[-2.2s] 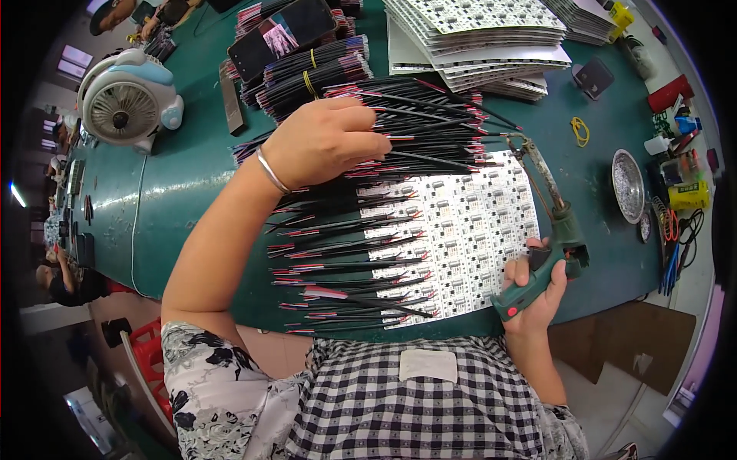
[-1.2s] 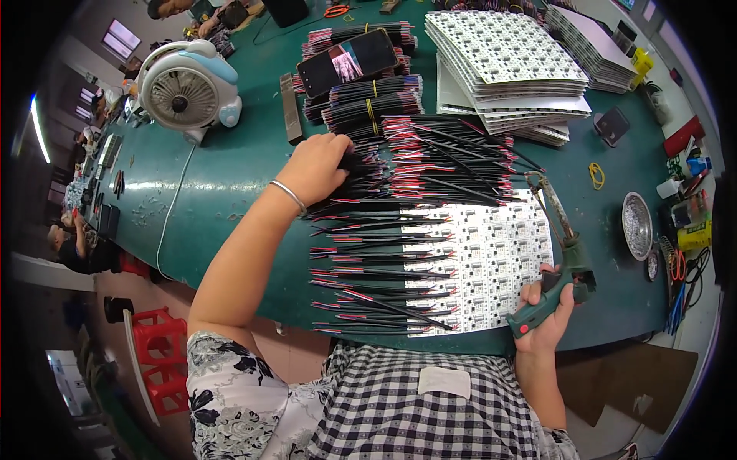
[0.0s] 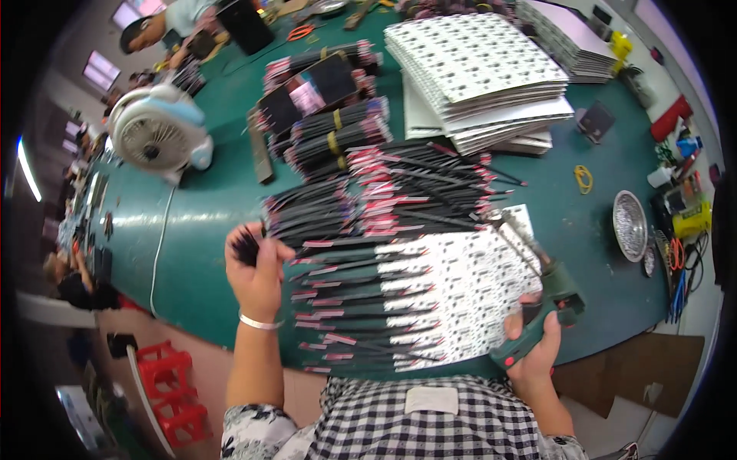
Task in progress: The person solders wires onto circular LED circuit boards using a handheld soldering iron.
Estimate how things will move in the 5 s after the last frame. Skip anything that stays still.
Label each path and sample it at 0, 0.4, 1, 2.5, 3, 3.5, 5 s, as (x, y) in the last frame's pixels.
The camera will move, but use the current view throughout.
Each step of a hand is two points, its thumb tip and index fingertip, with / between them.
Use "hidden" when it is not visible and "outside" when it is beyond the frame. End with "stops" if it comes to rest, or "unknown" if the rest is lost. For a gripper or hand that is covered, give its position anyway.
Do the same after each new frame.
green soldering gun: (556, 283) (621, 286) (561, 249) (511, 311) (508, 308) (517, 309) (529, 321)
bunch of black wires with blue and red tips: (249, 246) (375, 260) (389, 259) (392, 265) (392, 264) (392, 263) (391, 276)
left hand: (267, 240)/(257, 226) (395, 261)/(410, 245) (412, 262)/(423, 251) (411, 261)/(429, 250) (415, 257)/(430, 248) (413, 259)/(427, 250) (409, 275)/(417, 265)
right hand: (557, 312)/(542, 290) (608, 320)/(604, 287) (562, 282)/(542, 259) (499, 342)/(505, 321) (502, 340)/(508, 317) (500, 351)/(504, 329) (509, 358)/(514, 330)

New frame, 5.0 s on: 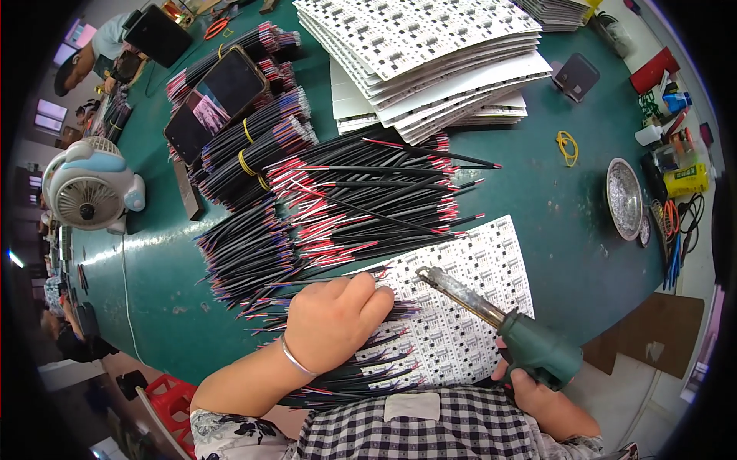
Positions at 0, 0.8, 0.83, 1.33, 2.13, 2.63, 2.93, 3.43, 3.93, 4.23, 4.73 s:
green soldering gun: (521, 330) (511, 337) (509, 336) (497, 336) (502, 341) (513, 348) (519, 343) (524, 349) (502, 354) (498, 352) (506, 360)
bunch of black wires with blue and red tips: (350, 312) (352, 316) (352, 316) (352, 318) (352, 317) (353, 319) (347, 318) (356, 335) stops
left hand: (371, 305)/(377, 294) (379, 307)/(393, 290) (379, 307)/(393, 291) (379, 307)/(390, 293) (378, 309)/(393, 294) (381, 309)/(387, 298) (372, 315)/(390, 296) (378, 331)/(394, 308) stops
right hand: (501, 374)/(504, 343) (497, 380)/(498, 342) (496, 380)/(497, 342) (494, 373)/(492, 347) (493, 377)/(497, 347) (491, 383)/(497, 350) (502, 375)/(498, 362) (507, 382)/(505, 366) (492, 389)/(494, 360) (498, 380)/(496, 362) (492, 389)/(493, 362)

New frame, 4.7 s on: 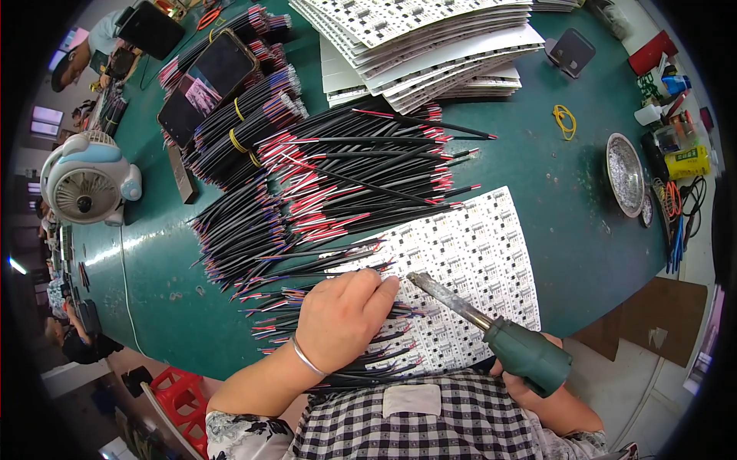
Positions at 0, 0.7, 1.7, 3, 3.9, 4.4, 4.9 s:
green soldering gun: (507, 338) (516, 338) (520, 358) (509, 357) (504, 358) (535, 349) (526, 354)
bunch of black wires with blue and red tips: (352, 308) (353, 311) (358, 321) (365, 324) (364, 323) (361, 325) (359, 339)
left hand: (372, 303)/(392, 283) (379, 305)/(395, 285) (384, 318)/(394, 302) (379, 321)/(402, 301) (384, 321)/(404, 305) (382, 324)/(402, 306) (378, 338)/(396, 321)
right hand: (493, 370)/(494, 341) (499, 373)/(499, 345) (498, 383)/(498, 357) (492, 383)/(491, 362) (490, 383)/(485, 367) (506, 383)/(502, 360) (508, 390)/(504, 350)

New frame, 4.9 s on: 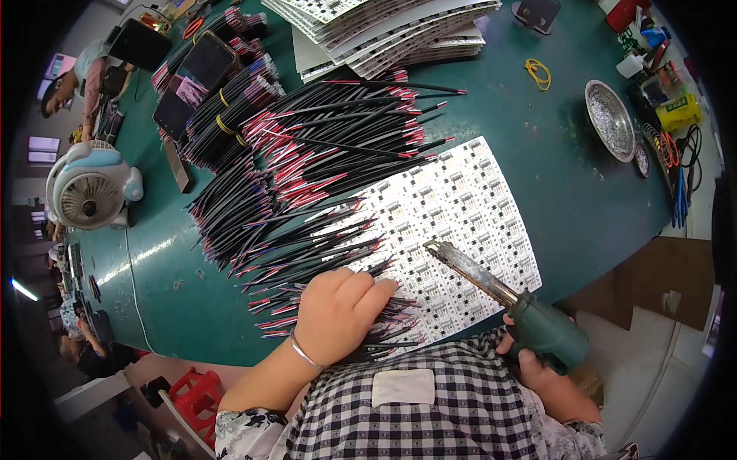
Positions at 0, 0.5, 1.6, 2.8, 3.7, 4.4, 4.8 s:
green soldering gun: (531, 314) (535, 313) (504, 326) (502, 334) (521, 340) (506, 339) (520, 344)
bunch of black wires with blue and red tips: (352, 305) (345, 308) (362, 304) (365, 303) (365, 322) stops
left hand: (372, 303)/(387, 283) (362, 313)/(381, 296) (383, 300)/(399, 281) (386, 299)/(400, 280) (383, 317)/(402, 298) stops
right hand: (514, 353)/(507, 313) (521, 353)/(511, 311) (496, 358)/(496, 338) (495, 362)/(493, 345) (506, 372)/(505, 358) (498, 374)/(497, 352) (508, 368)/(503, 353)

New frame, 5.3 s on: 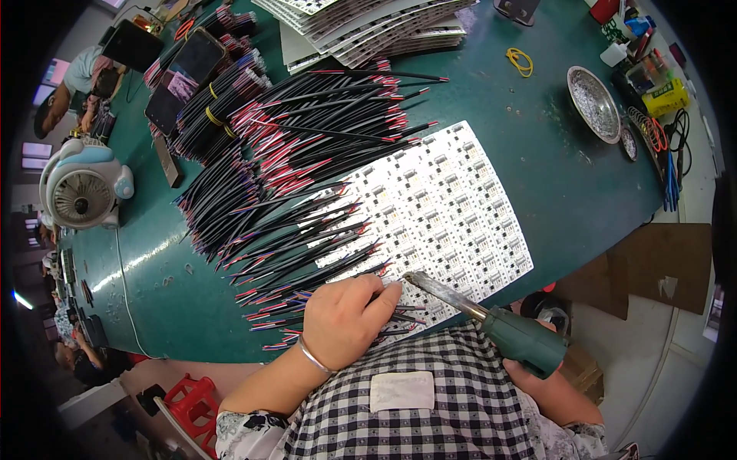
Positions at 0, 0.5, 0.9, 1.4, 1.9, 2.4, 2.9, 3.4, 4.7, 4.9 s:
green soldering gun: (502, 325) (513, 328) (507, 328) (526, 333) (531, 338) (513, 341) (509, 338) (503, 339) (529, 345) (538, 342)
bunch of black wires with blue and red tips: (357, 310) (358, 310) (356, 309) (356, 306) (354, 329) (358, 329) (358, 323) (356, 318) (361, 324) (357, 320)
left hand: (383, 303)/(396, 289) (383, 302)/(395, 287) (376, 317)/(396, 289) (377, 316)/(396, 289) (377, 329)/(393, 310) (382, 328)/(399, 302) (386, 331)/(399, 299) (386, 325)/(397, 296) stops
right hand: (495, 364)/(495, 340) (502, 357)/(497, 341) (497, 364)/(496, 344) (503, 376)/(502, 344) (507, 370)/(506, 355) (503, 370)/(500, 355) (502, 371)/(500, 353) (500, 374)/(500, 353) (508, 382)/(506, 351) (519, 381)/(512, 341)

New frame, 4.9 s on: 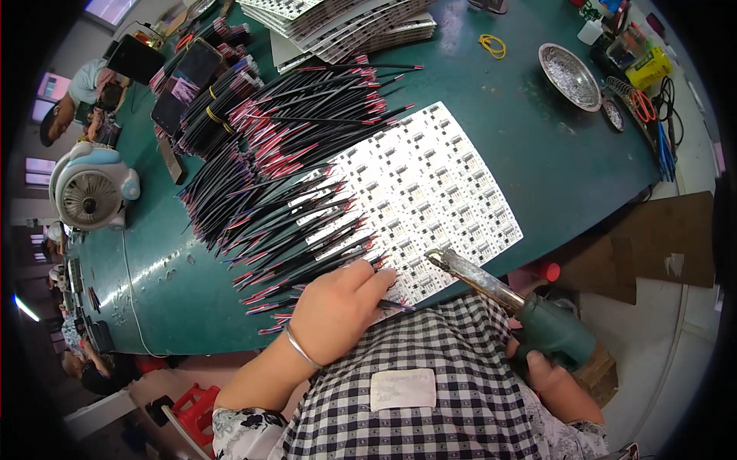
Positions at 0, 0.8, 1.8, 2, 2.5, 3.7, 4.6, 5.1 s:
green soldering gun: (538, 317) (517, 332) (521, 331) (514, 335) (505, 338) (573, 237) (574, 238) (573, 228)
bunch of black wires with blue and red tips: (349, 300) (348, 322) (349, 325) (352, 324) (353, 325) hidden hidden hidden
bunch of black wires with red and white tips: hidden hidden hidden hidden hidden (313, 116) (317, 105) (198, 81)
left hand: (377, 303)/(388, 280) (380, 312)/(398, 294) (380, 311)/(395, 295) (376, 314)/(399, 298) (379, 315)/(400, 300) (254, 139)/(255, 112) (337, 107)/(333, 88) (212, 74)/(217, 65)
right hand: (521, 359)/(512, 320) (505, 365)/(507, 341) (506, 367)/(504, 344) (504, 370)/(503, 346) (503, 369)/(499, 351) (566, 269)/(550, 240) (561, 279)/(551, 248) (569, 271)/(554, 240)

